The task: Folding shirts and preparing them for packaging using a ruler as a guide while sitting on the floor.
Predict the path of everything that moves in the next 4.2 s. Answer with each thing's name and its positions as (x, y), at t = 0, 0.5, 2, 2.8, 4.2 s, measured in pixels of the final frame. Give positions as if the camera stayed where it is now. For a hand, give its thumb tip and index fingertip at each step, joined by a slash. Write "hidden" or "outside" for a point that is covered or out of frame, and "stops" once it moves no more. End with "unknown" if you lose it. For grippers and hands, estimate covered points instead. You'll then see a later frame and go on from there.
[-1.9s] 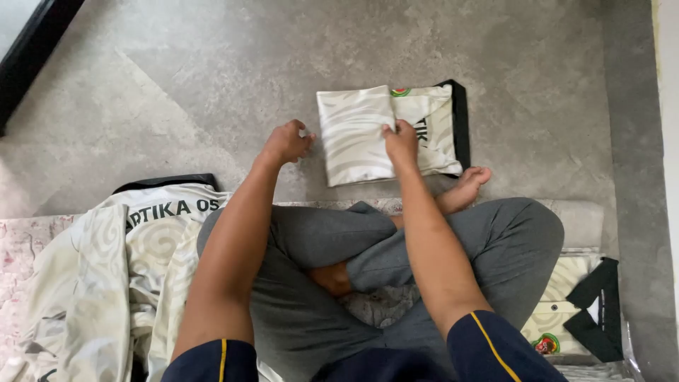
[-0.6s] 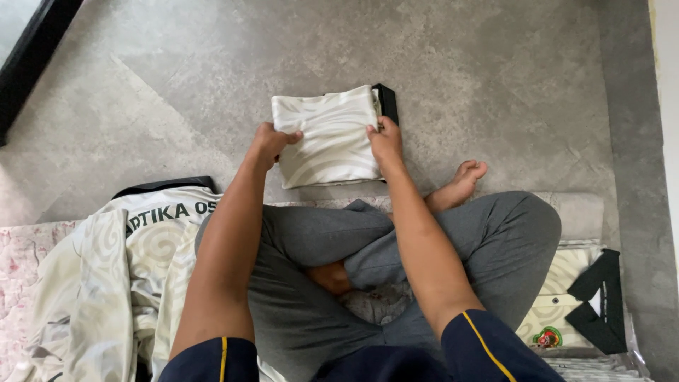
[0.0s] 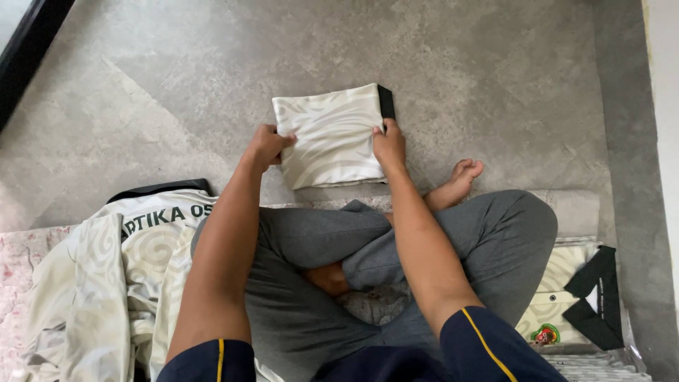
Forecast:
left hand: (295, 135)/(285, 135) (295, 132)/(285, 133) (298, 144)/(282, 102) (294, 157)/(268, 135) (275, 175)/(262, 148)
right hand: (376, 128)/(380, 121) (385, 130)/(387, 124) (379, 142)/(390, 124) (379, 151)/(398, 128) (333, 167)/(356, 132)

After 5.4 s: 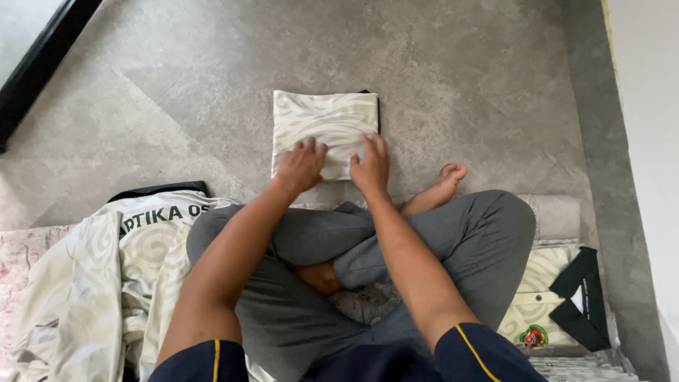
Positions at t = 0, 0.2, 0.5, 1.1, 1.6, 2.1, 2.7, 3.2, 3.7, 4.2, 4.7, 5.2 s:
folded cream polo shirt with dark collar: (326, 135) (326, 135) (325, 132) (330, 123) (331, 120) (336, 118) (340, 117) (354, 122) (364, 159) stops
left hand: (318, 179)/(318, 150) (334, 186)/(341, 154) (336, 187)/(337, 154) (337, 181)/(343, 151) (334, 172)/(347, 153) (333, 151)/(335, 144) (315, 126)/(319, 128) (315, 123)/(309, 125) (320, 126)/(319, 130) (319, 143)/(300, 129) (307, 123)/(301, 124) (310, 124)/(307, 121)
right hand: (352, 156)/(361, 136) (368, 157)/(384, 138) (357, 165)/(378, 152) (354, 160)/(388, 149) (388, 141)/(378, 115) (406, 154)/(388, 127) (389, 130)/(395, 121) (396, 119)/(401, 114) (406, 111)/(413, 118) (388, 136)/(402, 123) (397, 122)/(403, 116) (397, 121)/(405, 113)

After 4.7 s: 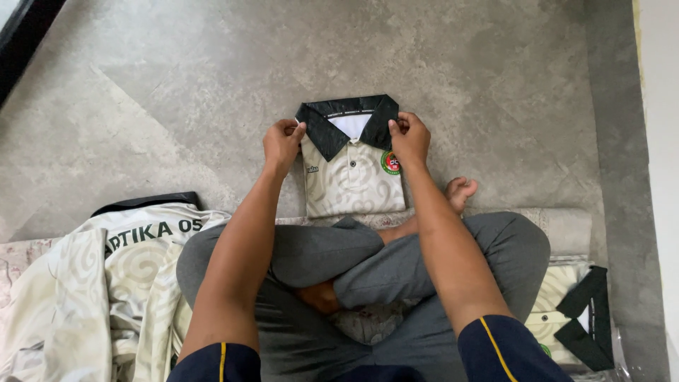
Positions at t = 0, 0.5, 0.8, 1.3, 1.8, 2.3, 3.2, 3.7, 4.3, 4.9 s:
left hand: (302, 125)/(296, 126) (305, 125)/(302, 122) (306, 129)/(301, 124) (292, 121)/(298, 122) (354, 148)/(328, 114) (352, 159)/(329, 118) (306, 131)/(296, 132) (312, 134)/(305, 134) (308, 116)/(304, 130) (299, 117)/(309, 121)
right hand: (393, 122)/(398, 116) (393, 121)/(401, 114) (393, 122)/(401, 112) (394, 125)/(406, 112) (361, 137)/(374, 108) (361, 137)/(373, 110) (396, 125)/(408, 122) (389, 129)/(399, 130) (382, 117)/(385, 123) (384, 116)/(381, 120)

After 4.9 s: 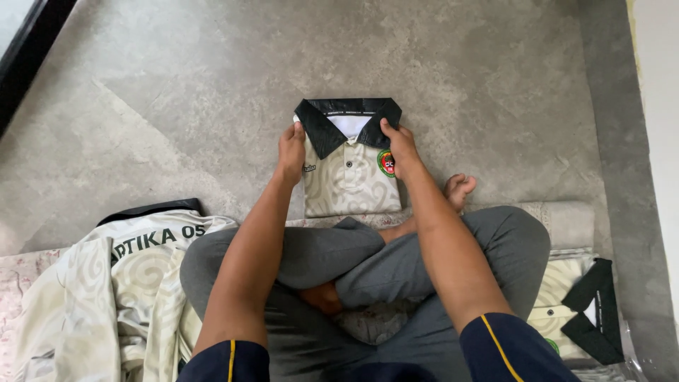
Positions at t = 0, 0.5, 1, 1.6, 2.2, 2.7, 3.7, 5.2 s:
folded cream polo shirt with dark collar: (349, 160) (349, 158) (398, 126) outside (635, 365) (611, 352) (631, 350) (648, 341)
left hand: (296, 123)/(307, 127) (301, 119)/(305, 122) (328, 94)/(331, 82) (628, 193)/(634, 184) (589, 286)/(582, 280) (566, 290)/(568, 277) (531, 286)/(542, 260) (556, 334)/(572, 302)
right hand: (380, 119)/(378, 123) (381, 120)/(379, 121) (437, 98)/(435, 97) outside outside/(610, 374) (585, 360)/(597, 367) (502, 321)/(524, 303) (520, 316)/(535, 309)

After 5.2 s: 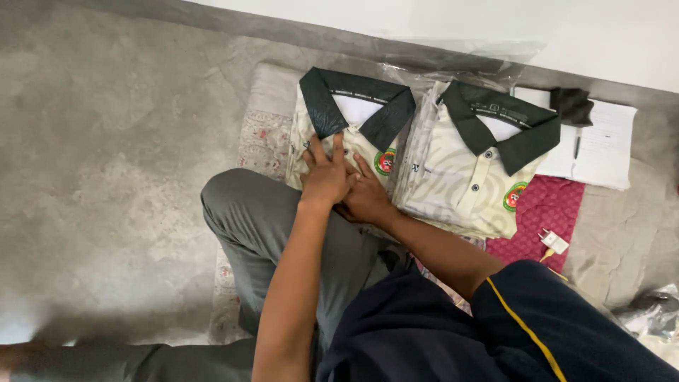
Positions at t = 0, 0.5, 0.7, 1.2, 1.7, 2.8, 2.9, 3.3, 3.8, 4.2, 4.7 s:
folded cream polo shirt with dark collar: (348, 138) (348, 138) (348, 138) (348, 138) (344, 153) (342, 143) (342, 142) (338, 141) (336, 161) (344, 152) (335, 144)
left hand: (357, 174)/(334, 135) (361, 181)/(334, 147) (375, 187)/(349, 152) (329, 173)/(283, 149) (313, 199)/(290, 189) (301, 189)/(291, 184) (299, 190)/(290, 184) (316, 180)/(295, 183) (348, 219)/(334, 215) (350, 207)/(340, 202) (345, 212)/(330, 203)
right hand: (331, 201)/(327, 183) (323, 205)/(320, 181) (319, 212)/(316, 182) (327, 200)/(322, 183) (328, 152)/(328, 120) (305, 125)/(301, 94) (303, 125)/(299, 95) (312, 112)/(310, 82) (322, 150)/(332, 115) (328, 139)/(340, 105) (323, 130)/(339, 97)

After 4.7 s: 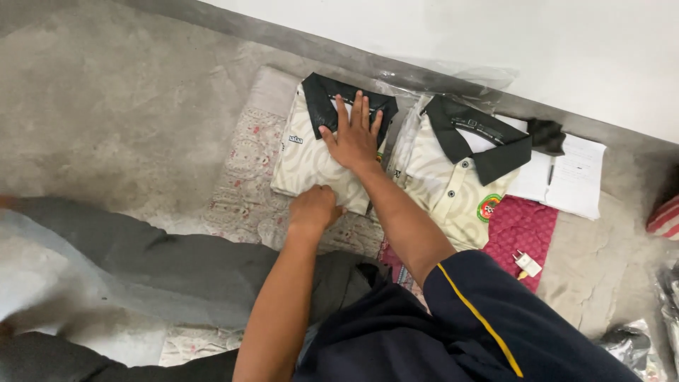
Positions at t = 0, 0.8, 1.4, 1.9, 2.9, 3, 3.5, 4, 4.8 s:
left hand: (336, 208)/(322, 199) (333, 165)/(336, 168) (338, 171)/(342, 158) (338, 174)/(342, 161) (351, 169)/(331, 150) (349, 164)/(332, 144) outside outside outside
right hand: (323, 128)/(341, 98) (316, 124)/(334, 91) (324, 114)/(341, 80) (325, 112)/(341, 81) (320, 99)/(333, 77) (332, 104)/(340, 82) (101, 313)/(75, 309) outside outside

